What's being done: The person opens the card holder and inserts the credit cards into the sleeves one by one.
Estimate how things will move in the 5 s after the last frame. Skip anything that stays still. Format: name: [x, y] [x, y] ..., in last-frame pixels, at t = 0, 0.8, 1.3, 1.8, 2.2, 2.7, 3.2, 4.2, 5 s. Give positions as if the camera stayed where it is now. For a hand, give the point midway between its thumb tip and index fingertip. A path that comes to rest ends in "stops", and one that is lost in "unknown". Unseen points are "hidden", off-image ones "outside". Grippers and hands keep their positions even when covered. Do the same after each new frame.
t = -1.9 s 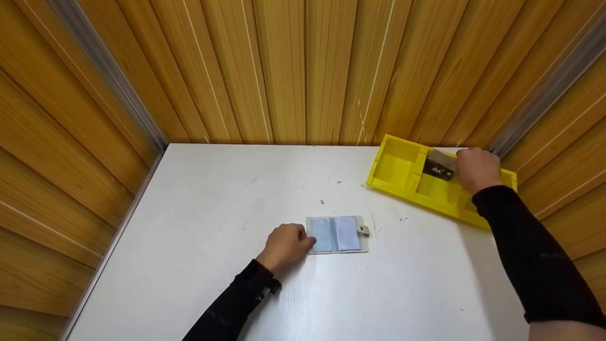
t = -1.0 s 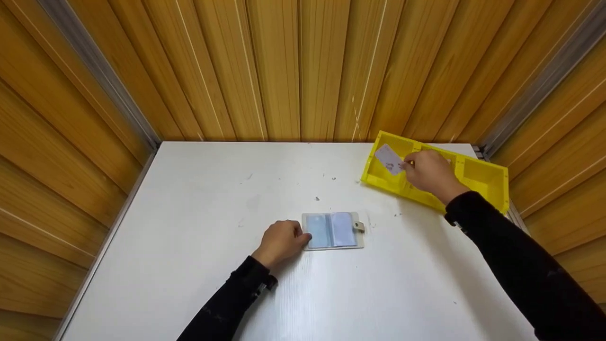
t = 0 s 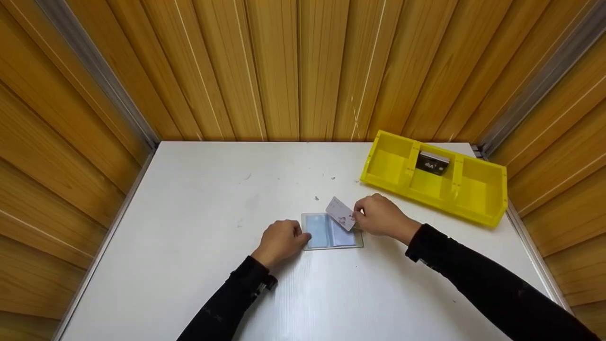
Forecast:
pale pink credit card: [341, 214] [339, 223] [337, 225] [335, 226] [332, 227] [325, 228] [319, 228] stops
right hand: [360, 220] [360, 234] [356, 237] [358, 238] [352, 240] [344, 243] [339, 243] [343, 229] [365, 232]

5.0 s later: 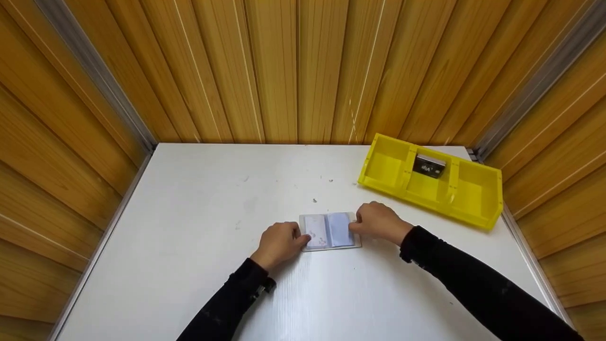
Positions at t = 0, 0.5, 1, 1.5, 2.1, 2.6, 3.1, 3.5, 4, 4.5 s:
beige card holder: [330, 231] [331, 231] [345, 229] [337, 232] [334, 242] [334, 245] [332, 234] stops
pale pink credit card: [316, 231] [316, 231] [333, 231] [332, 231] hidden hidden hidden hidden hidden hidden
left hand: [308, 243] [306, 241] [300, 237] stops
right hand: [363, 234] [377, 230] [383, 220] [353, 218] [319, 231] [312, 238] [335, 218] [352, 222] [347, 232] [348, 225]

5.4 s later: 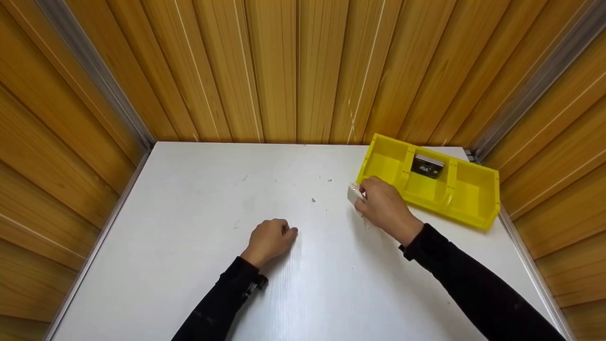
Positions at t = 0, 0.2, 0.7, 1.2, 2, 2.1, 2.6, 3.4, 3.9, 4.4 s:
beige card holder: [355, 197] [341, 208] [313, 224] [316, 228] [324, 231] [324, 231] [323, 228] stops
left hand: [296, 238] [296, 238] [296, 237] [296, 237] [311, 237] [312, 237] [315, 232] [315, 239] stops
right hand: [364, 201] [351, 214] [324, 233] [326, 231] [349, 238] [348, 238] [344, 242] [347, 232] [347, 230] [337, 232]

